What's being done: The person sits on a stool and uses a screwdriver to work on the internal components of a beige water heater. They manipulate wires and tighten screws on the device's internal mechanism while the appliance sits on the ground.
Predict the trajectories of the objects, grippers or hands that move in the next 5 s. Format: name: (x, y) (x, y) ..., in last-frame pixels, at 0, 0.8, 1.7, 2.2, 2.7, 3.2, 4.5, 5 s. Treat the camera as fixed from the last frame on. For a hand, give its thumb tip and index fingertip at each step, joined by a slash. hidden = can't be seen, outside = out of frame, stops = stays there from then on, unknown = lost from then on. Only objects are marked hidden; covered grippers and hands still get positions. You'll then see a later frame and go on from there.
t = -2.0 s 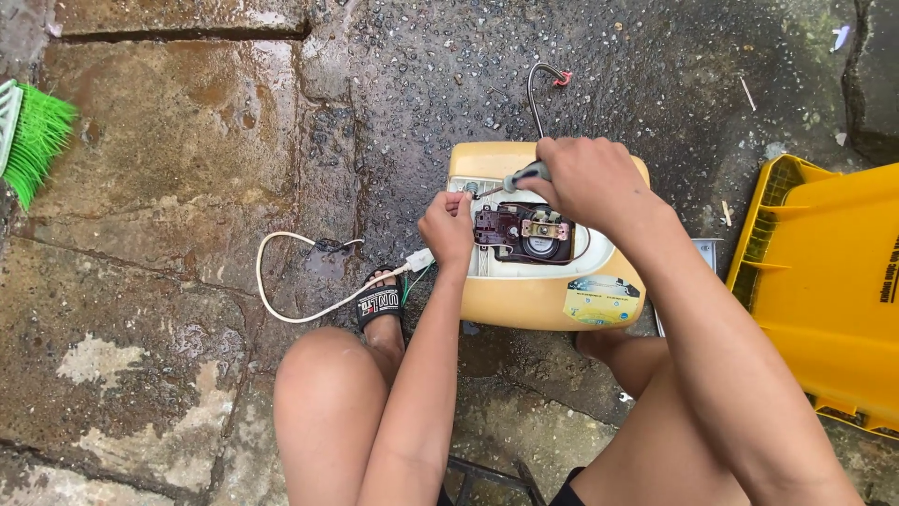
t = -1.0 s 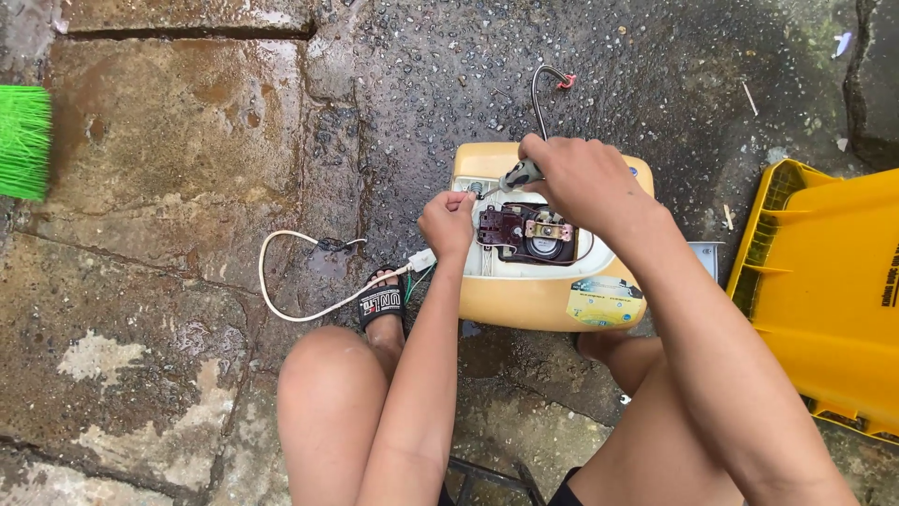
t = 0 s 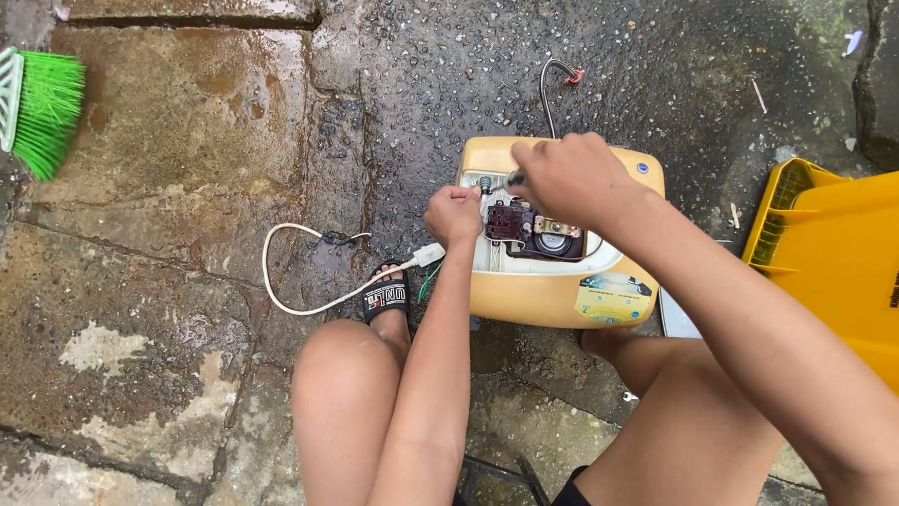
right hand: (520, 187)/(538, 165) (518, 178)/(552, 166) (523, 180)/(555, 178) (518, 173)/(517, 165) (523, 172)/(523, 174) (517, 149)/(531, 157) (526, 180)/(555, 195) (507, 179)/(531, 145)

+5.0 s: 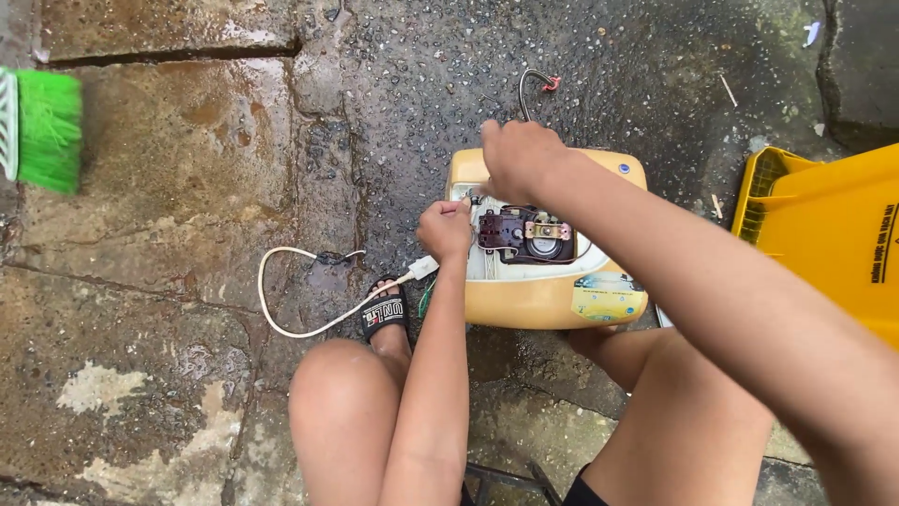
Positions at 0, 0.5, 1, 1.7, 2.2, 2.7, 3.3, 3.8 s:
right hand: (485, 181)/(505, 147) (520, 179)/(515, 169) (513, 200)/(516, 179) (501, 178)/(533, 172) (507, 185)/(528, 147) (502, 168)/(535, 146) (521, 185)/(512, 166) (504, 186)/(506, 168)

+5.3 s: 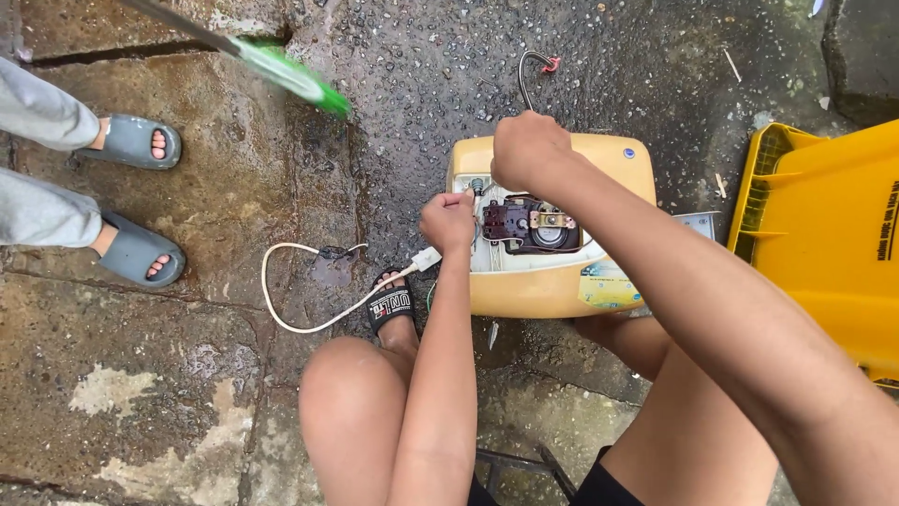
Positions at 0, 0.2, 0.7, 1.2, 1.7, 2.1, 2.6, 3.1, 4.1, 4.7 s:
grey and blue screwdriver: hidden (493, 184) hidden hidden hidden hidden (484, 176) (545, 138) (556, 173) (476, 156)
left hand: (467, 196)/(465, 200) (467, 195)/(465, 199) (466, 196)/(464, 199) (465, 196)/(464, 199) (464, 196)/(462, 199) (466, 195)/(463, 199) (465, 184)/(475, 173) (490, 169)/(492, 156) (499, 228)/(532, 178) (501, 201)/(491, 172)
right hand: (506, 155)/(518, 162) (500, 162)/(519, 154) (500, 176)/(515, 169) (515, 165)/(504, 161) (504, 167)/(514, 163) (506, 170)/(517, 162) (494, 169)/(514, 165) (549, 147)/(555, 126) (845, 405)/(760, 368) (654, 237)/(654, 230)

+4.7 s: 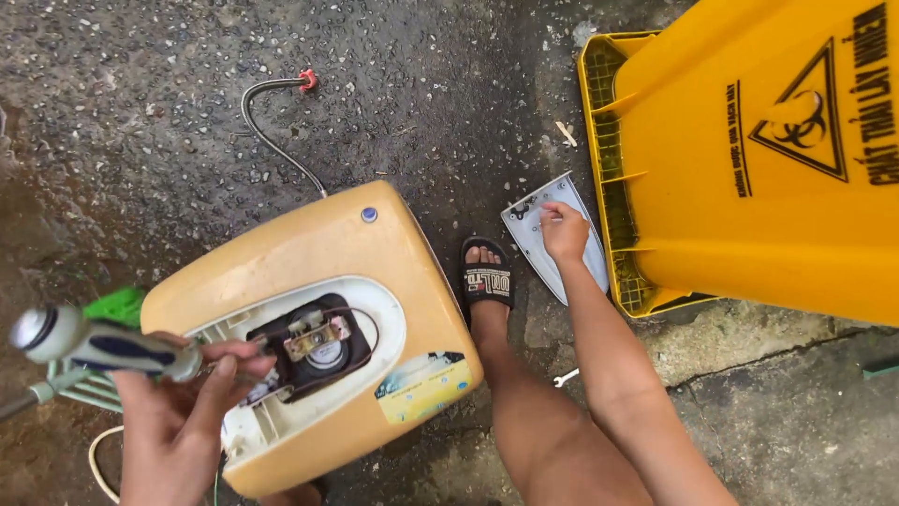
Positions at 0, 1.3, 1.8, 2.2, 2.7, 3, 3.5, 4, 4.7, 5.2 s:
grey and blue screwdriver: (133, 351) outside outside outside outside outside outside (21, 392) (107, 347) (153, 345)
left hand: (223, 376)/(183, 350) outside outside outside outside outside outside (60, 412)/(79, 386) (139, 363)/(133, 331) (167, 383)/(143, 338)
right hand: (547, 217)/(545, 208) outside outside outside outside outside outside/(71, 485) (32, 466)/(38, 402) (64, 460)/(56, 404) outside

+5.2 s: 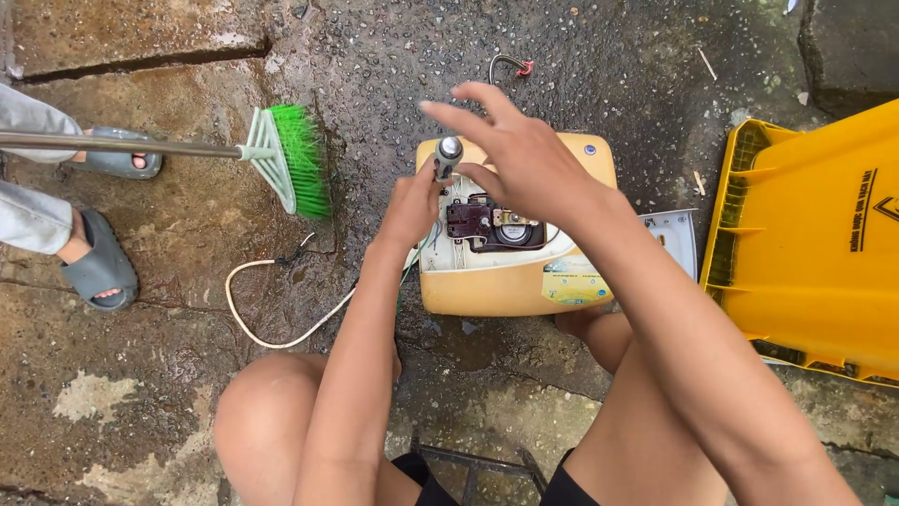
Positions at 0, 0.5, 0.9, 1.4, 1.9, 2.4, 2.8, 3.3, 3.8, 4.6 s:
grey and blue screwdriver: (445, 160) (431, 175) (432, 176) (438, 180) (431, 176) (436, 182) (432, 178) (439, 184) (424, 180) (447, 183)
left hand: (434, 190)/(445, 153) (453, 182)/(440, 154) (447, 184)/(439, 144) (469, 194)/(446, 131) (449, 191)/(436, 144) (458, 194)/(435, 142) (453, 189)/(439, 147) (470, 199)/(458, 175) (441, 185)/(433, 150) (411, 182)/(393, 112)
right hand: (474, 168)/(431, 109) (416, 145)/(456, 138) (442, 161)/(461, 142) (445, 162)/(464, 153) (451, 165)/(452, 149) (424, 165)/(467, 161) (446, 166)/(453, 150) (438, 176)/(457, 159) (439, 168)/(447, 150) (459, 161)/(465, 141)

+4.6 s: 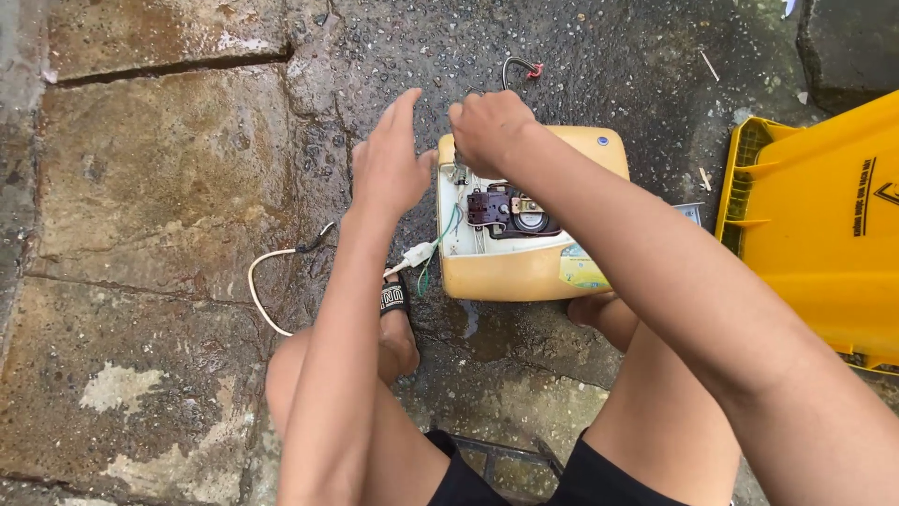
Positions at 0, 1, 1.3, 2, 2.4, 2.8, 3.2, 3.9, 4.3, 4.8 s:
left hand: (428, 160)/(411, 92) (388, 130)/(384, 106) (382, 122)/(380, 102) (376, 116)/(376, 97) (375, 119)/(376, 102) (372, 117)/(374, 100) (376, 118)/(378, 101) (374, 114)/(376, 97) (374, 119)/(376, 103) (372, 122)/(374, 104)
right hand: (472, 141)/(477, 123) (448, 156)/(474, 136) (448, 152)/(464, 154) (465, 144)/(473, 143) (463, 142)/(474, 140) (473, 147)/(487, 138) (461, 162)/(469, 150) (458, 163)/(474, 146) (465, 146)/(473, 139) (469, 162)/(471, 151)

